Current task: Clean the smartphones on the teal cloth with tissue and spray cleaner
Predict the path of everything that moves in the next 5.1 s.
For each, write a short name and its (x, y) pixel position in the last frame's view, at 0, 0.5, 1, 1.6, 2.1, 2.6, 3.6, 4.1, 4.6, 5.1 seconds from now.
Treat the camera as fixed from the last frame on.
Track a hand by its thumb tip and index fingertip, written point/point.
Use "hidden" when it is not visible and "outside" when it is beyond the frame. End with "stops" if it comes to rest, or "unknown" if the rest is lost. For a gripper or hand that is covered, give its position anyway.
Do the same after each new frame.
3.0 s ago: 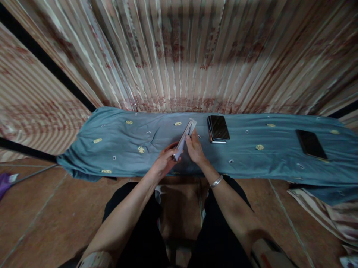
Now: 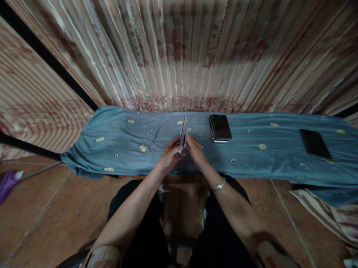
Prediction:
lavender smartphone: (183, 137) (185, 138) (175, 150) (171, 148) (168, 141) (168, 141) (172, 144) (173, 145) (172, 145) (183, 153)
white tissue: (187, 136) (189, 135) (176, 145) (173, 151) (176, 154) (175, 164) (173, 144) (170, 143) (172, 145) (182, 135)
left hand: (184, 147)/(181, 140) (186, 147)/(182, 142) (176, 136)/(174, 142) (173, 136)/(166, 139) (170, 132)/(167, 138) (175, 138)/(168, 138) (171, 132)/(176, 139) (170, 135)/(174, 140) (165, 135)/(178, 135) (179, 141)/(188, 138)
right hand: (186, 135)/(179, 134) (181, 138)/(180, 138) (171, 154)/(169, 148) (170, 158)/(166, 152) (172, 157)/(170, 155) (171, 156)/(172, 160) (175, 156)/(172, 142) (173, 161)/(169, 144) (173, 166)/(169, 148) (181, 151)/(180, 136)

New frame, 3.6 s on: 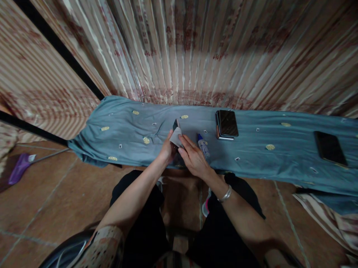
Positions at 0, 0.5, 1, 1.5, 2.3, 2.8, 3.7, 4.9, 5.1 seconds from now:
lavender smartphone: (176, 137) (176, 139) (175, 138) (186, 148) (189, 153) (189, 154) (186, 148) (178, 147) (178, 148)
white tissue: (176, 137) (174, 136) (176, 138) (186, 129) (186, 132) (189, 129) (190, 123) (182, 124) (179, 121)
left hand: (175, 125)/(179, 133) (174, 128)/(178, 134) (169, 128)/(182, 128) (182, 135)/(192, 132) (190, 139)/(197, 143) (190, 140)/(198, 143) (184, 137)/(194, 138) (174, 136)/(185, 137) (175, 136)/(186, 139)
right hand: (178, 150)/(175, 135) (176, 155)/(172, 137) (175, 159)/(173, 141) (184, 145)/(184, 130) (187, 144)/(185, 129) (190, 140)/(189, 125) (187, 138)/(189, 123) (179, 132)/(180, 121) (178, 133)/(177, 120)

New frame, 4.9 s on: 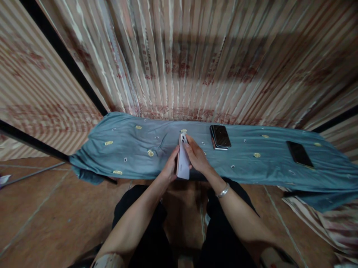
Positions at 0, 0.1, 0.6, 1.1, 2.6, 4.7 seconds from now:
left hand: (179, 147)/(189, 148) (180, 148)/(190, 150) (184, 144)/(191, 151) (186, 143)/(191, 149) (180, 140)/(185, 138) unknown
right hand: (185, 144)/(183, 134) (185, 144)/(181, 133) (188, 144)/(183, 131) (189, 152)/(181, 141) unknown

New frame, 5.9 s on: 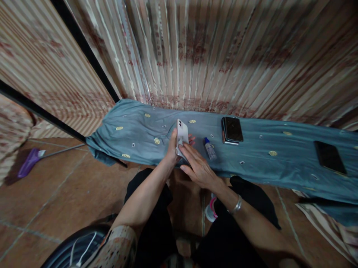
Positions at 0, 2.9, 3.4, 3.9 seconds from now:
lavender smartphone: (182, 138) (192, 150) (189, 147) (182, 141)
white tissue: (182, 142) (197, 128) (196, 132) (188, 135)
left hand: (174, 129)/(188, 127) (191, 135)/(194, 139) (185, 134)/(191, 136) (177, 128)/(184, 129)
right hand: (179, 166)/(176, 146) (194, 143)/(193, 130) (192, 144)/(193, 131) (184, 154)/(184, 137)

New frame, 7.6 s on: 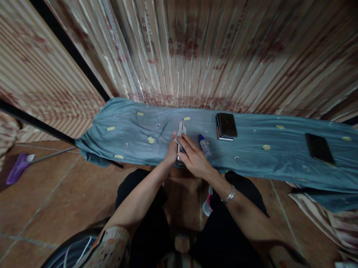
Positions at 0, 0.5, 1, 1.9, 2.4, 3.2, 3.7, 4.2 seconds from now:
lavender smartphone: (181, 142) (174, 139) (172, 139) (175, 140) (182, 146) (186, 147) stops
white tissue: (180, 133) (170, 145) (172, 145) (184, 135) (189, 128) hidden hidden hidden
left hand: (176, 133)/(183, 132) (168, 129)/(179, 131) (164, 128)/(176, 127) (168, 130)/(178, 128) (176, 134)/(184, 134) (187, 136)/(189, 142) (177, 129)/(182, 134) (177, 136)/(189, 141)
right hand: (177, 154)/(174, 139) (170, 168)/(164, 152) (175, 163)/(169, 154) (183, 149)/(181, 134) (186, 139)/(186, 128) (186, 139)/(185, 134) (195, 137)/(195, 141) (192, 135)/(194, 140)

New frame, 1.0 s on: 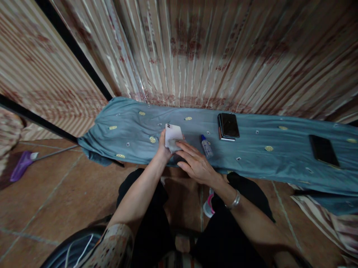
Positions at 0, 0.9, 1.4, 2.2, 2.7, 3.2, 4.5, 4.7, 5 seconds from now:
lavender smartphone: (173, 138) (177, 140) (183, 146) (187, 147) (190, 146) (189, 145) (194, 149) (191, 141) (182, 140)
white tissue: (174, 145) (185, 135) (191, 128) hidden hidden hidden (198, 128) (192, 131) (179, 138)
left hand: (165, 128)/(178, 127) (170, 129)/(180, 128) (178, 134)/(186, 133) (189, 136)/(191, 142) (178, 129)/(183, 134) (179, 135)/(190, 141) (187, 135)/(198, 132) (183, 129)/(199, 129) (175, 131)/(186, 132)
right hand: (176, 163)/(170, 154) (185, 149)/(183, 134) (188, 139)/(188, 128) (188, 139)/(187, 133) (196, 138)/(196, 141) (194, 135)/(196, 140) (190, 144)/(187, 131) (192, 146)/(183, 134) (184, 149)/(172, 137)

